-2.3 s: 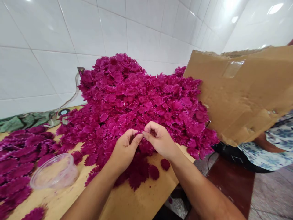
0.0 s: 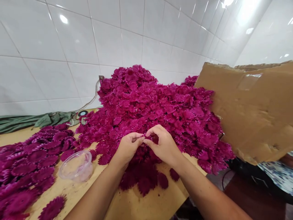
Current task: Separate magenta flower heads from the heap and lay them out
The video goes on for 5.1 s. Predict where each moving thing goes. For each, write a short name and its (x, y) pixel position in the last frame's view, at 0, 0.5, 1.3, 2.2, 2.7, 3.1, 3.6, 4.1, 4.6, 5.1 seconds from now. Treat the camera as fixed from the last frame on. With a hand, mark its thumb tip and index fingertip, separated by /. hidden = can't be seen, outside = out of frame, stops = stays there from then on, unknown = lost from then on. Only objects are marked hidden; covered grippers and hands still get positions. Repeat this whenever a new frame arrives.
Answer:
magenta layered flower head: (144, 136) (143, 138) (121, 125) (139, 132) (138, 133) (139, 136) (141, 139) (144, 139) (142, 137) (140, 133)
left hand: (149, 138)/(145, 139) (148, 138)/(141, 142) (121, 124)/(119, 126) (144, 134)/(142, 136) (140, 133)/(139, 141) (141, 129)/(138, 142) (143, 132)/(141, 138) (147, 138)/(146, 141) (146, 133)/(141, 138) (144, 131)/(141, 133)
right hand: (146, 139)/(147, 137) (144, 143)/(147, 141) (154, 131)/(152, 137) (147, 130)/(148, 135) (141, 135)/(142, 134) (142, 134)/(142, 137) (146, 141)/(141, 147) (148, 146)/(144, 152) (147, 149)/(143, 156) (163, 136)/(157, 132)

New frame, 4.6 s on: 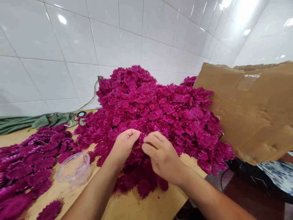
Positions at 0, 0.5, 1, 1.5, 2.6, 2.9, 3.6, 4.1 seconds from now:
magenta layered flower head: (141, 138) (139, 134) (141, 135) (145, 136) (144, 138) (143, 139) (146, 135) (140, 140)
left hand: (145, 134)/(140, 139) (144, 132)/(140, 133) (145, 135)/(137, 145) (145, 131)/(142, 145) (146, 139)/(142, 145) (145, 138)/(140, 145) (149, 138)/(146, 139) (144, 137)/(142, 144)
right hand: (147, 150)/(142, 158) (162, 137)/(157, 133) (145, 138)/(145, 135) (153, 127)/(154, 130) (146, 139)/(148, 138) (143, 146)/(146, 143) (149, 135)/(149, 136) (163, 126)/(164, 130)

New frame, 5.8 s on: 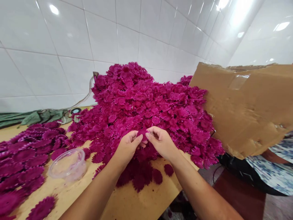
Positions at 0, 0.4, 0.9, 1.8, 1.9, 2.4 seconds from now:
magenta layered flower head: (142, 134) (137, 133) (138, 136) (137, 134) (137, 135) (130, 131)
left hand: (147, 134)/(143, 139) (141, 133)/(135, 140) (143, 131)/(136, 143) (145, 133)/(134, 143) (144, 132)/(134, 143) (138, 128)/(134, 138)
right hand: (146, 134)/(145, 135) (139, 136)/(142, 132) (154, 120)/(155, 122) (138, 140)/(140, 136) (137, 142)/(139, 139) (160, 119)/(162, 118)

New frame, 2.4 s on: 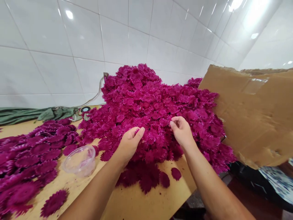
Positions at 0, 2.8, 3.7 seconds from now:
magenta layered flower head: (54, 203) (60, 199) hidden
left hand: (148, 129)/(142, 138) (55, 204)/(62, 197) (136, 173)/(131, 194)
right hand: (168, 121)/(169, 120) (184, 185)/(178, 175) (134, 180)/(142, 187)

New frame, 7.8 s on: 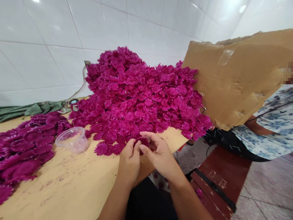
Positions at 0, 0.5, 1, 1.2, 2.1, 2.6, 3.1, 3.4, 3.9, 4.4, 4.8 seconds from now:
magenta layered flower head: (142, 143) (144, 146) (133, 149) (124, 155) (117, 154) (118, 164) (108, 155) (116, 152) (114, 154) (109, 155) (112, 157)
left hand: (141, 142)/(142, 147) (138, 145)/(142, 152) (137, 148)/(138, 146) (126, 151)/(127, 150) (118, 154)/(119, 159) (118, 162)/(120, 164) (114, 155)/(112, 160) (111, 153)/(114, 162) (111, 157)/(113, 165) (106, 155)/(114, 160) (110, 157)/(116, 159)
right hand: (140, 146)/(139, 134) (140, 149)/(137, 139) (137, 134)/(133, 139) (150, 120)/(146, 124) (117, 154)/(125, 153) (140, 121)/(140, 128) (110, 147)/(114, 149) (116, 158)/(116, 152) (118, 137)/(118, 142) (106, 155)/(108, 152) (109, 154)/(108, 156)

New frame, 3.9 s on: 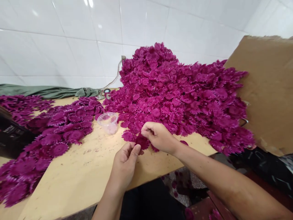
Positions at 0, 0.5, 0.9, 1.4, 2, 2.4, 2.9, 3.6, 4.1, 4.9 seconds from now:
magenta layered flower head: (141, 143) (138, 143) (140, 146) (134, 145) (138, 142) (132, 142) stops
left hand: (141, 145)/(139, 153) (136, 142)/(140, 148) (139, 145)/(141, 148) (135, 145)/(136, 149) (135, 146)/(138, 148) (131, 144)/(131, 152) (131, 146)/(131, 154) (133, 148)/(134, 151) (133, 149)/(134, 153) (130, 150)/(132, 143)
right hand: (146, 128)/(146, 134) (135, 142)/(137, 140) (137, 142)/(136, 143) (157, 111)/(154, 112) (133, 149)/(130, 142) (130, 135)/(133, 145) (149, 113)/(145, 106) (132, 137)/(131, 144) (132, 146)/(128, 144) (137, 147)/(129, 140)

